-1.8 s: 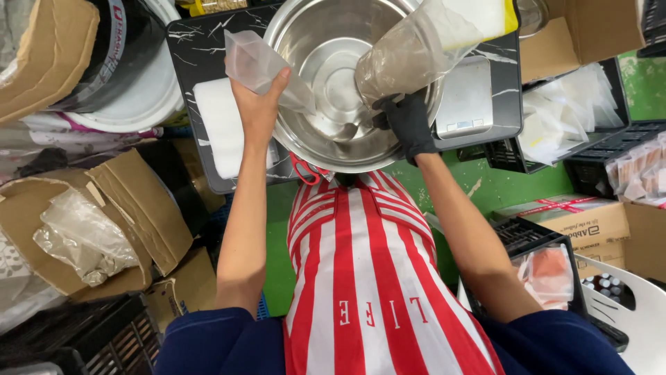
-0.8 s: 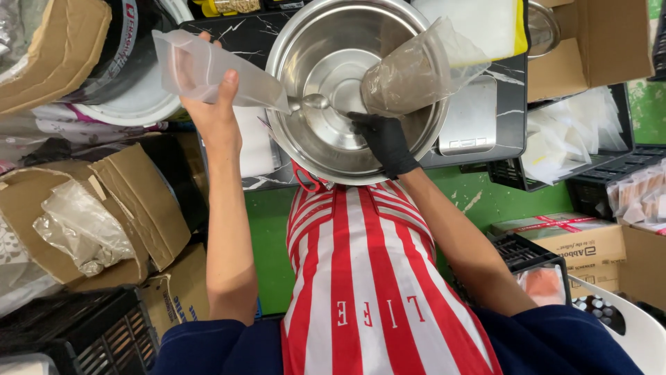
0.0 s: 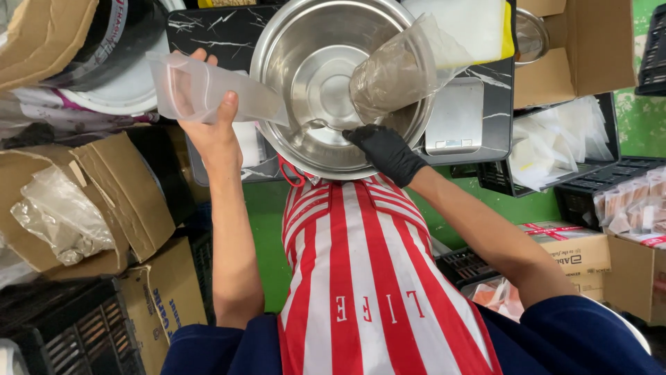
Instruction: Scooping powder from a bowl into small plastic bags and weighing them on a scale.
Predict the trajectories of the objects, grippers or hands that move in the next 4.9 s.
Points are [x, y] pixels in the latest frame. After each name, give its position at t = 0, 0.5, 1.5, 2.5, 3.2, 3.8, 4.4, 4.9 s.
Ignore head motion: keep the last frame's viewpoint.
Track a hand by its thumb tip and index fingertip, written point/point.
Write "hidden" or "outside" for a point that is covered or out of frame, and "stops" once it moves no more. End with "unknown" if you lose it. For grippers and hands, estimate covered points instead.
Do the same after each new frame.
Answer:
frosted plastic zip pouch: [213, 94] [221, 126] [262, 139] [231, 136] [236, 120] [320, 96] [326, 84] [330, 81]
metal spoon: [331, 127] [318, 104] [332, 127] [356, 136] [353, 140] [423, 95] [505, 71] [432, 60]
left hand: [230, 94]/[174, 59] [235, 125]/[180, 98] [284, 139]/[226, 112] [252, 138]/[196, 107] [258, 125]/[202, 88] [346, 111]/[296, 61] [352, 106]/[299, 50] [392, 127]/[360, 97]
right hand: [365, 144]/[343, 132] [342, 106]/[333, 102] [362, 118]/[342, 121] [378, 125]/[382, 129] [394, 137]/[387, 135] [474, 125]/[463, 102] [585, 104]/[552, 92] [457, 60]/[447, 54]

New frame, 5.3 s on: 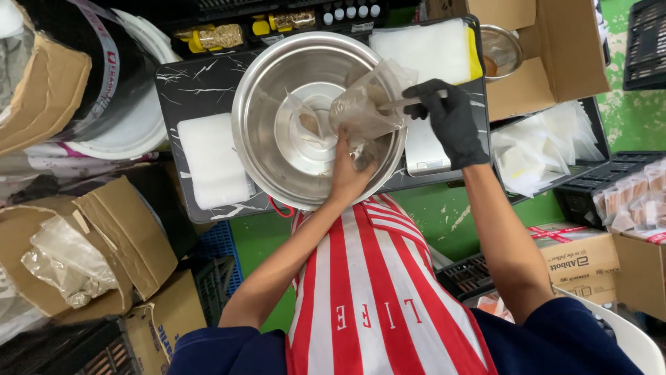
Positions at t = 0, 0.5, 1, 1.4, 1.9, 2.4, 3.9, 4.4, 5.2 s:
frosted plastic zip pouch: [308, 120] [308, 120] [311, 121] [325, 114] [354, 120] [335, 123] [336, 120] [349, 121] [334, 121]
metal spoon: [401, 103] [427, 94] [435, 100] [459, 95] [384, 122] [429, 95] [443, 101] [382, 133] [383, 113]
left hand: [377, 165]/[342, 128] [342, 172]/[277, 117] [336, 134]/[291, 91] [354, 131]/[303, 76] [369, 154]/[343, 83] [350, 147]/[334, 95] [347, 144]/[325, 91] [356, 149]/[339, 93] [350, 153]/[333, 101]
right hand: [420, 87]/[407, 92] [472, 81]/[458, 86] [488, 86]/[477, 93] [536, 78]/[517, 88] [413, 107]/[399, 111] [456, 83]/[444, 85] [505, 90]/[490, 98] [420, 125]/[403, 129] [387, 102]/[380, 105]

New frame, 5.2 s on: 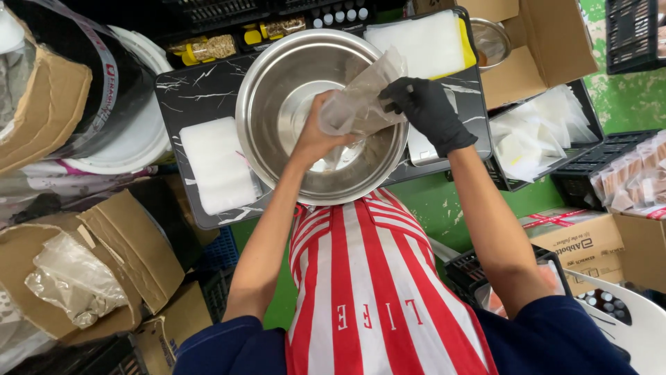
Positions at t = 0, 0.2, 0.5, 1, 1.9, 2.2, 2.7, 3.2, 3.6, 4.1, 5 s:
frosted plastic zip pouch: [337, 115] [345, 121] [339, 122] [339, 112] [345, 135] [389, 176] [478, 125] [464, 121] [464, 121] [465, 120] [486, 154]
metal spoon: [387, 101] [412, 92] [428, 88] [450, 87] [416, 133] [536, 159] [623, 181] outside outside [651, 92] [575, 168]
left hand: [356, 144]/[335, 94] [361, 148]/[343, 97] [355, 144]/[337, 94] [355, 136]/[334, 86] [360, 162]/[352, 106] [409, 207]/[408, 142] [492, 145]/[494, 96] [473, 165]/[445, 111] [448, 159]/[439, 113] [492, 161]/[465, 88] [436, 168]/[455, 127]
right hand: [390, 90]/[383, 94] [437, 71]/[423, 80] [471, 72]/[458, 79] [513, 71]/[495, 80] [463, 148]/[453, 144] [629, 207]/[588, 196] outside/[661, 210] outside outside outside [661, 161]/[596, 166]

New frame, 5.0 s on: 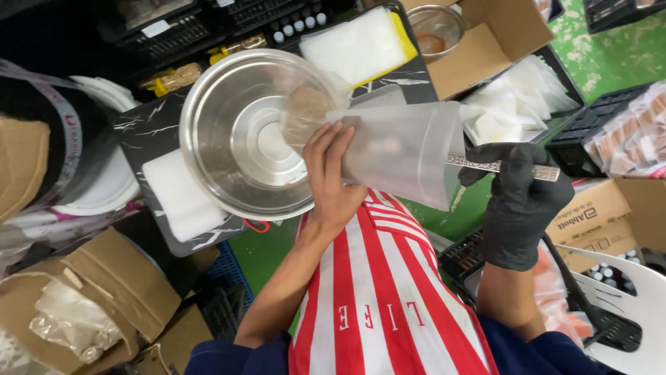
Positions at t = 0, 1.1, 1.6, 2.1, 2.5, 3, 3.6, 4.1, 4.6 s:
frosted plastic zip pouch: [398, 151] [259, 137] [226, 151] [395, 128] [393, 114] [393, 116] [395, 116] [421, 119] [420, 152]
metal spoon: [456, 159] [362, 134] [332, 103] [475, 61] [509, 77] [502, 85] [427, 80] [514, 81] [436, 93]
left hand: [351, 172]/[349, 132] [224, 171]/[211, 142] [227, 183]/[194, 163] [390, 154]/[381, 124] [400, 137]/[380, 109] [398, 147]/[369, 122] [393, 139]/[384, 129] [389, 113]/[386, 126] [374, 151]/[358, 172]
right hand: [521, 144]/[481, 153] [420, 114]/[410, 126] [364, 117]/[357, 121] [531, 100]/[508, 85] [569, 105]/[548, 105] [557, 90]/[528, 95] [441, 87]/[433, 74] [457, 93]/[471, 81] [473, 103]/[482, 115]

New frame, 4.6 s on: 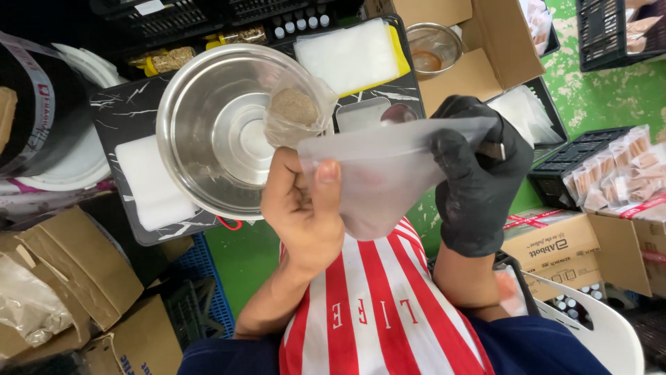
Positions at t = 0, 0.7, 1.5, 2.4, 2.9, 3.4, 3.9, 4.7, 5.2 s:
frosted plastic zip pouch: [387, 172] [318, 219] [323, 263] [336, 212] [369, 107] [75, 259] outside outside outside
metal spoon: [408, 115] [319, 147] [358, 163] [352, 164] hidden hidden hidden [166, 306] [177, 305]
left hand: [335, 167]/[320, 186] [316, 226]/[308, 220] [259, 259]/[253, 253] [275, 196]/[279, 212] [335, 218]/[325, 118] [207, 247]/[163, 243] [72, 318]/[15, 328] outside outside
right hand: [442, 130]/[452, 142] [321, 196]/[341, 188] [376, 130]/[383, 132] [429, 133]/[431, 137] [441, 80]/[441, 89] [231, 192]/[234, 191] [70, 310]/[73, 301] [109, 284]/[106, 281] [117, 278]/[114, 276]

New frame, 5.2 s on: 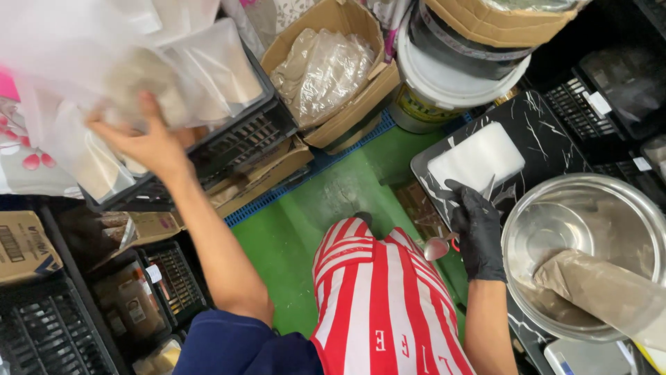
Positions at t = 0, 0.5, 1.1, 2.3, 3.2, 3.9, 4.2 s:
metal spoon: [442, 247] [444, 250] [464, 257] [568, 328] hidden hidden hidden
frosted plastic zip pouch: hidden hidden hidden [472, 158] [621, 366] outside [665, 364]
left hand: [145, 90]/[89, 113] outside [243, 66]/[198, 17] [443, 186]/[443, 184] [598, 359]/[604, 355] outside [629, 368]/[606, 369]
right hand: [463, 192]/[450, 181] [467, 198]/[454, 188] [474, 201]/[466, 191] [590, 336]/[583, 323] outside outside [603, 359]/[600, 363]

